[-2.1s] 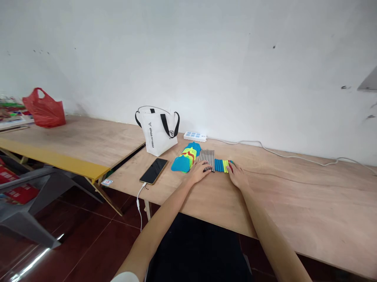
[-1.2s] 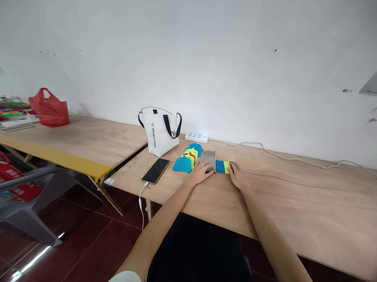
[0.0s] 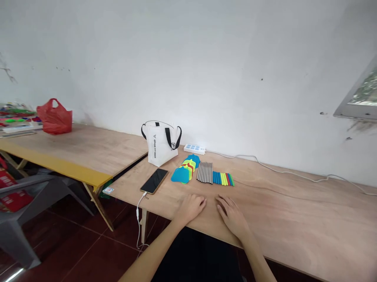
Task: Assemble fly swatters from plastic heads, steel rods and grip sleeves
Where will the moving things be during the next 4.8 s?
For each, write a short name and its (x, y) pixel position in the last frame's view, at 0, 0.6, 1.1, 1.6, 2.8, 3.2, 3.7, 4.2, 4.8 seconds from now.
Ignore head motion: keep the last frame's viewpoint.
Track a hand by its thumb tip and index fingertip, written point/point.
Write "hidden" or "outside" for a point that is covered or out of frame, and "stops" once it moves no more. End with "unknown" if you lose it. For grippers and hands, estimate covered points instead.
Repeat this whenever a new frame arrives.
left hand: (205, 200)/(201, 206) (206, 201)/(201, 208) (206, 201)/(201, 208) (206, 201)/(201, 208) (203, 195)/(202, 188) (204, 186)/(201, 178) (205, 189)/(201, 180) (202, 212)/(210, 204) (210, 199)/(208, 197)
right hand: (219, 207)/(215, 200) (219, 207)/(215, 200) (219, 207)/(215, 201) (219, 207)/(215, 200) (218, 207)/(215, 200) (219, 207)/(215, 200) (219, 207)/(215, 200) (219, 207)/(215, 200) (231, 201)/(225, 195)

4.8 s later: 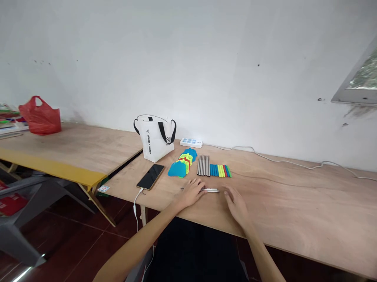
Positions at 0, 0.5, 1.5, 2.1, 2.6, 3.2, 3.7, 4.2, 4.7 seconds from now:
blue fly swatter head: (177, 170) (177, 170) (177, 170) (177, 170) (178, 168) (176, 168) (175, 186) (170, 187) (170, 187)
steel rod: (201, 191) (202, 192) (202, 191) (205, 191) (203, 191) (201, 200) (204, 199) (206, 198) (208, 198)
steel rod: (203, 189) (202, 189) (201, 189) (206, 189) (205, 191) (205, 191) (204, 195) (205, 196) (207, 195)
blue grip sleeve: hidden (227, 171) (232, 187) (229, 190) stops
green grip sleeve: (229, 172) (229, 171) (236, 188) (232, 190) (233, 191) (230, 189) stops
left hand: (207, 192)/(206, 190) (208, 192)/(207, 191) (208, 192)/(207, 191) (211, 191)/(210, 188) (188, 172)/(176, 160) (182, 176)/(173, 163) (176, 196)/(178, 179) (209, 199)/(209, 197) (207, 198)/(206, 196)
right hand: (228, 193)/(222, 187) (230, 173)/(229, 172) (240, 193)/(234, 190) (234, 195)/(230, 191) (233, 195)/(228, 188) (214, 203)/(209, 196) (215, 201)/(207, 198) (218, 203)/(207, 196) (234, 197)/(228, 187)

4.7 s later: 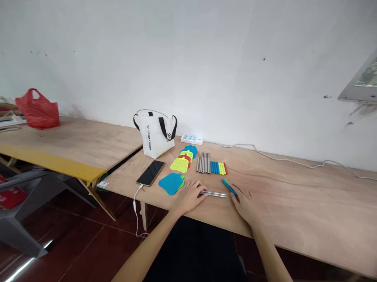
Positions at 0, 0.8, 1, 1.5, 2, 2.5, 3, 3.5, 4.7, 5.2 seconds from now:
blue grip sleeve: (230, 188) (229, 188) (229, 188) (230, 192) (229, 191) (227, 194) (221, 196) stops
green grip sleeve: (232, 186) (232, 186) (232, 186) (232, 186) (232, 186) (232, 186) (225, 188) (226, 190) (225, 190) (218, 193)
right hand: (234, 194)/(228, 184) (233, 194)/(227, 183) (233, 194)/(227, 184) (230, 193)/(230, 193) (232, 193)/(230, 192) (231, 193)/(228, 194) (222, 196)/(219, 193) (231, 191)/(230, 193) (234, 189)/(231, 191) (225, 195)/(221, 196)

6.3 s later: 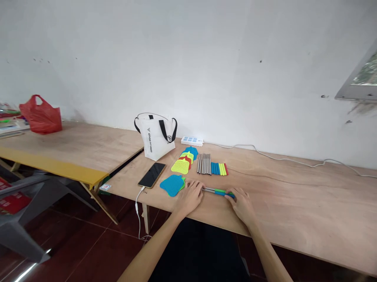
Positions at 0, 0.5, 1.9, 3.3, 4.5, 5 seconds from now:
blue fly swatter head: (172, 185) (172, 185) (174, 180) (183, 175) (184, 176) (191, 181)
steel rod: (209, 191) (210, 191) (209, 191) (214, 183) (214, 185) (218, 189)
blue grip sleeve: (225, 194) (226, 194) (227, 195) (235, 189) (234, 190) (235, 196)
left hand: (200, 191)/(204, 191) (202, 191)/(205, 191) (173, 189)/(171, 170) (182, 165)/(181, 164) (186, 169)/(183, 168) (193, 172)/(190, 172)
right hand: (227, 194)/(225, 196) (227, 194)/(226, 194) (225, 195)/(222, 194) (235, 190)/(231, 188) (235, 191)/(231, 190) (224, 195)/(223, 191)

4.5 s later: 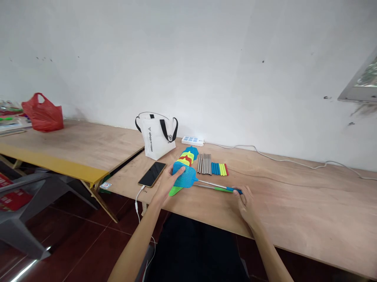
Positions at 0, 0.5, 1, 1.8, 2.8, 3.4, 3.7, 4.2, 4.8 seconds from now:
blue fly swatter head: (184, 175) (191, 181) (198, 187) (191, 185) (177, 190) stops
steel rod: (214, 185) (218, 190) (225, 198) (218, 196) (206, 194) stops
blue grip sleeve: (234, 190) (235, 196) (253, 209) (244, 206) (221, 196) stops
left hand: (186, 169)/(183, 168) (193, 172)/(191, 172) (200, 177)/(198, 179) (196, 178)/(191, 178) (159, 177)/(147, 170) (163, 176)/(149, 173) (162, 176)/(149, 174) (163, 177)/(151, 172) (164, 177)/(153, 171)
right hand: (235, 192)/(231, 191) (225, 196)/(223, 192) (219, 197)/(215, 194) (218, 197)/(216, 193) (220, 197)/(217, 195) stops

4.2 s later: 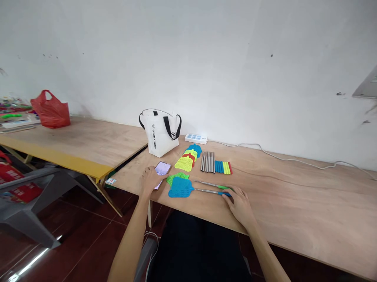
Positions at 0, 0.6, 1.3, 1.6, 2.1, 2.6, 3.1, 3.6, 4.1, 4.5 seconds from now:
blue fly swatter head: (181, 187) (181, 187) (181, 187) (182, 185) (183, 186) (188, 181) (190, 183) stops
green fly swatter head: (176, 178) (176, 178) (176, 178) (176, 178) (177, 178) (176, 184) (178, 167) (191, 173) (192, 174) (201, 181)
steel rod: (210, 192) (210, 192) (210, 192) (211, 191) (212, 192) (216, 190) stops
steel rod: (209, 184) (209, 184) (211, 185) (213, 189) (214, 190) (216, 189) (225, 181) (220, 183) (219, 186) (226, 196)
blue grip sleeve: (225, 194) (225, 194) (225, 194) (227, 195) (228, 196) stops
green grip sleeve: (225, 187) (225, 187) (225, 190) (227, 192) (229, 193) (233, 193) (237, 190) (234, 192) (233, 192) (251, 207)
black smartphone: (160, 173) (160, 173) (158, 169) (152, 172) stops
left hand: (167, 174)/(154, 169) (167, 174)/(156, 168) (162, 171)/(155, 162) (169, 173)/(170, 172) (173, 182)/(169, 179) (174, 183)/(168, 180) (174, 158)/(174, 159) (186, 162)/(185, 162) (188, 163)/(187, 164) (201, 173)/(198, 172)
right hand: (225, 195)/(222, 193) (225, 194)/(222, 193) (224, 195)/(222, 193) (224, 195)/(222, 191) (224, 194)/(223, 192) (229, 193)/(227, 193) (232, 190)/(231, 189) (229, 192)/(226, 190) (229, 193)/(224, 190) (224, 195)/(221, 192)

